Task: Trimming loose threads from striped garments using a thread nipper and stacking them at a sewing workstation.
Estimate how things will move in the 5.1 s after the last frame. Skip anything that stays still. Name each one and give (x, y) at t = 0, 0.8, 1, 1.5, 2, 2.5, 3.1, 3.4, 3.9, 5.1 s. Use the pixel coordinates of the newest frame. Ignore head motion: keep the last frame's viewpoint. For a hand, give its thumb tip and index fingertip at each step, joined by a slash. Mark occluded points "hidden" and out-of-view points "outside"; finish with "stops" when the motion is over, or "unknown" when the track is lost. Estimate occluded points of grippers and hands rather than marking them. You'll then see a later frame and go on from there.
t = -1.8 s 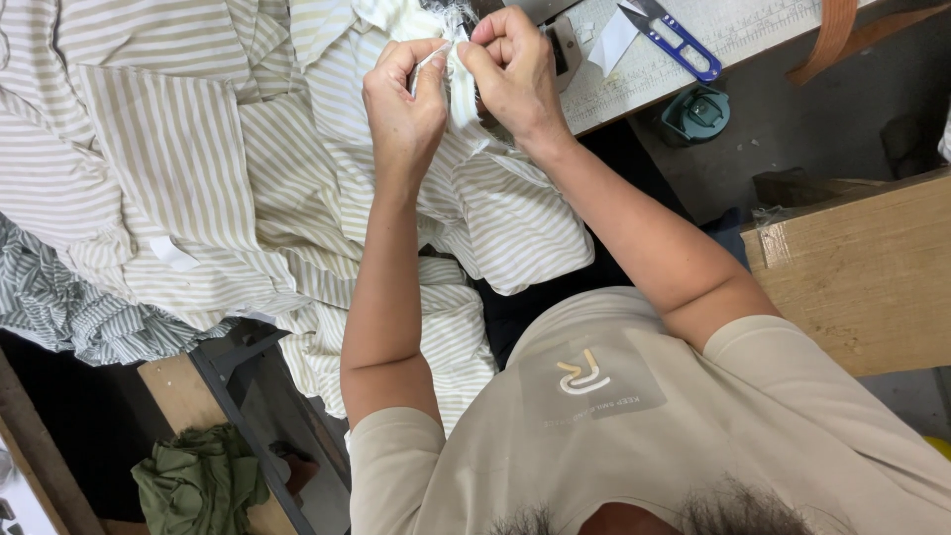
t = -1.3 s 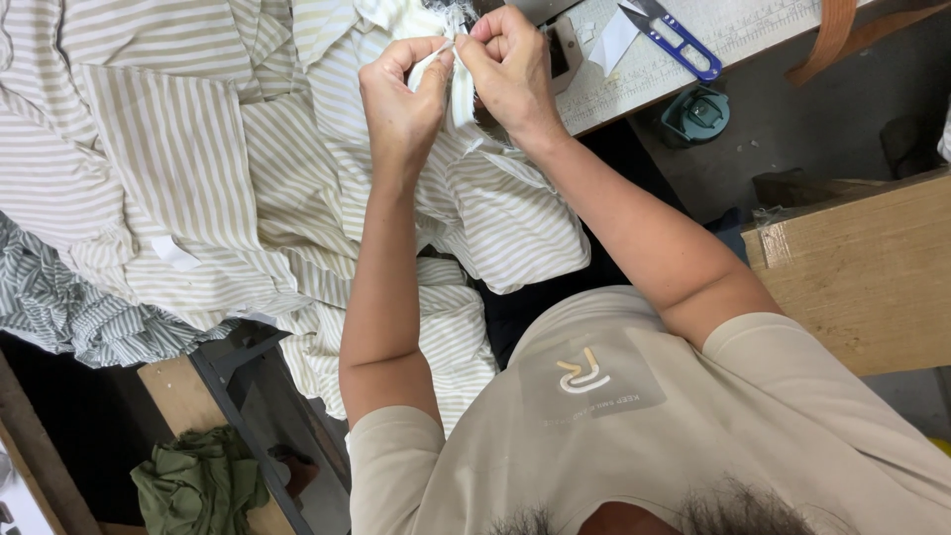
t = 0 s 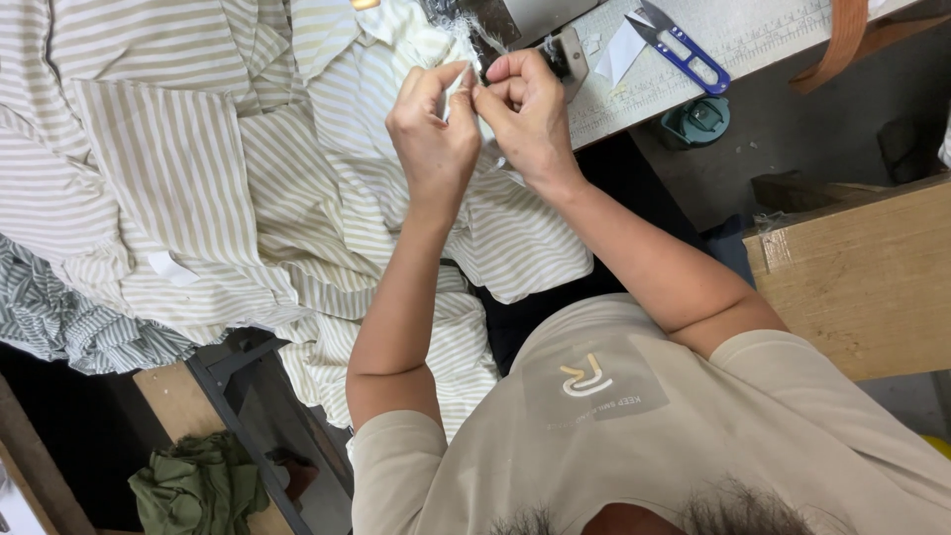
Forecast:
beige and white striped garment: (453, 171) (427, 165) (425, 166) (421, 165) (421, 161) (422, 170) (423, 167) (417, 168) (404, 169) (409, 171)
left hand: (460, 80)/(467, 70) (471, 90)/(474, 71) (465, 98)/(460, 63) (465, 77)/(471, 71) (474, 87)/(473, 74) (474, 78)/(472, 71) (462, 89)/(472, 68) (464, 76)/(468, 73) (456, 78)/(463, 79) (458, 89)/(462, 96)
right hand: (476, 88)/(490, 81) (481, 103)/(479, 96) (475, 100)/(471, 99) (472, 95)/(475, 107) stops

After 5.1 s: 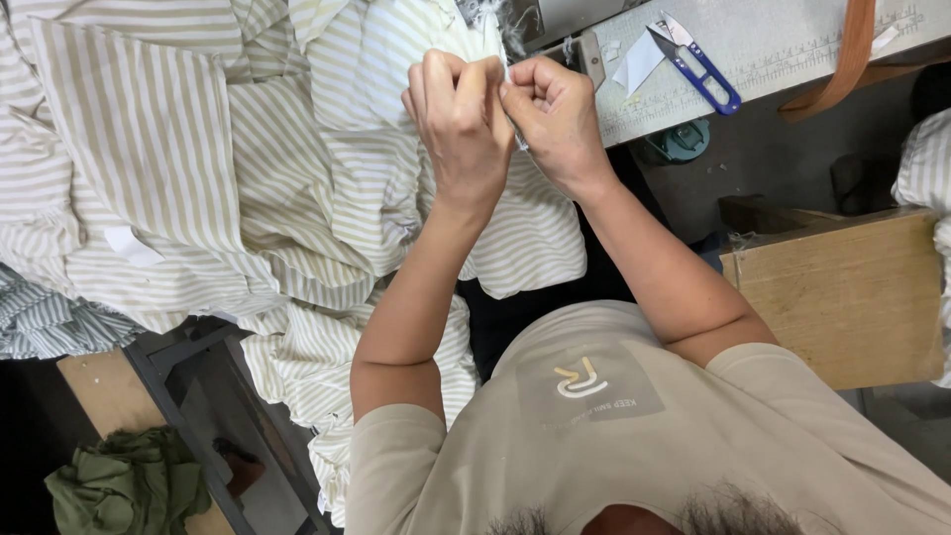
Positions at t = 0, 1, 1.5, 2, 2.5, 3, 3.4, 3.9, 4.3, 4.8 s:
beige and white striped garment: (423, 156) (446, 165) (452, 165) (445, 162) (435, 163) (432, 173) (427, 173) (430, 178) (433, 165) (435, 151)
left hand: (489, 73)/(492, 81) (357, 124)/(334, 110) (443, 90)/(451, 75) unknown
right hand: (501, 85)/(503, 98) (523, 143)/(520, 148) (515, 123)/(526, 136) (516, 109)/(520, 114) (532, 132)/(523, 123) (514, 151)/(518, 153) (515, 161)/(510, 164) (517, 161)/(509, 158) (522, 142)/(531, 151) (505, 130)/(504, 137)

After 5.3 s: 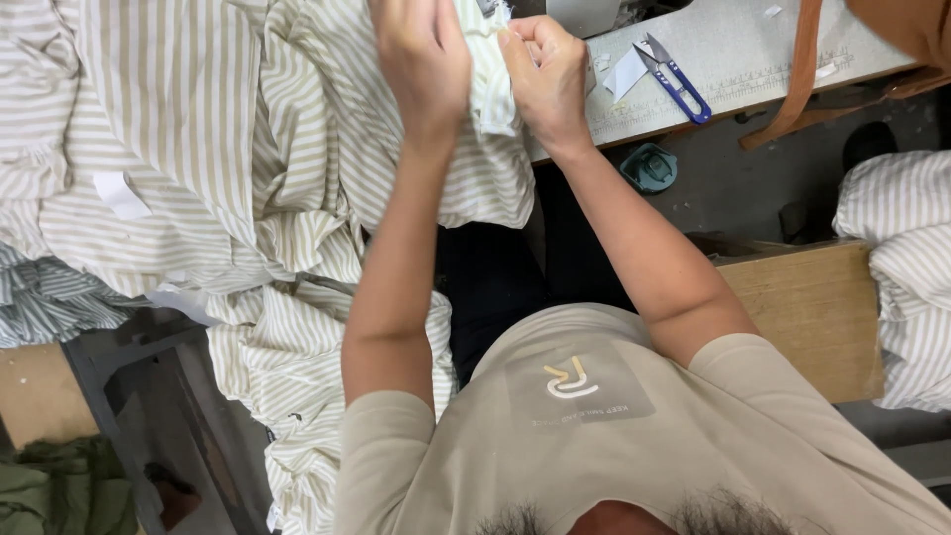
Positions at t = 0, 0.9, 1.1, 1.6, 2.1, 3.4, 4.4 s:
beige and white striped garment: (438, 126) (426, 115) (424, 109) (423, 113) (415, 106) (404, 139) (388, 127)
right hand: (506, 33)/(502, 39) (518, 62)/(521, 51) (515, 66)/(516, 71) (514, 61)/(511, 68) (515, 93)/(522, 109) (530, 111)/(512, 121) (508, 86)/(522, 101)

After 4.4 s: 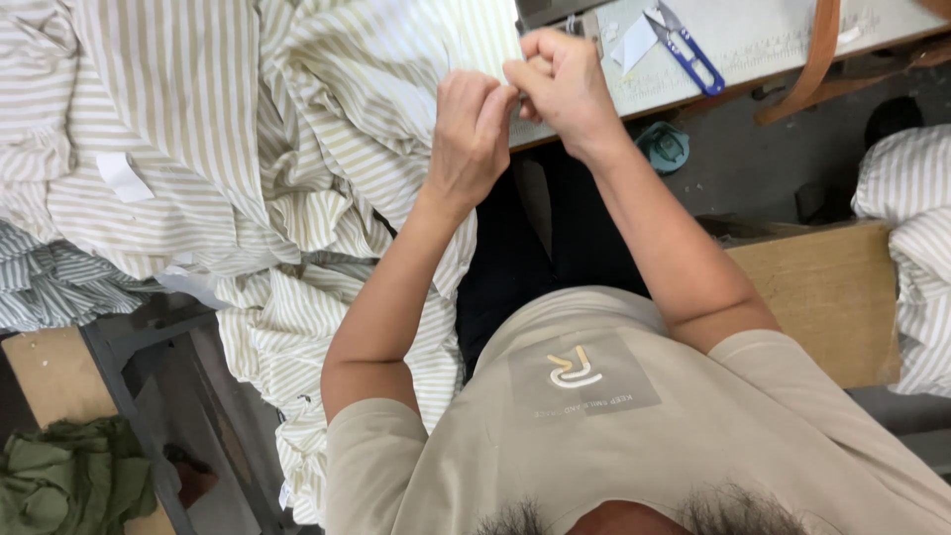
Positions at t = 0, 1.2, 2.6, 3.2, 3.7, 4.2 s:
beige and white striped garment: (386, 111) (373, 105) (371, 95) (372, 99) stops
left hand: (506, 95)/(512, 93) outside outside outside outside outside

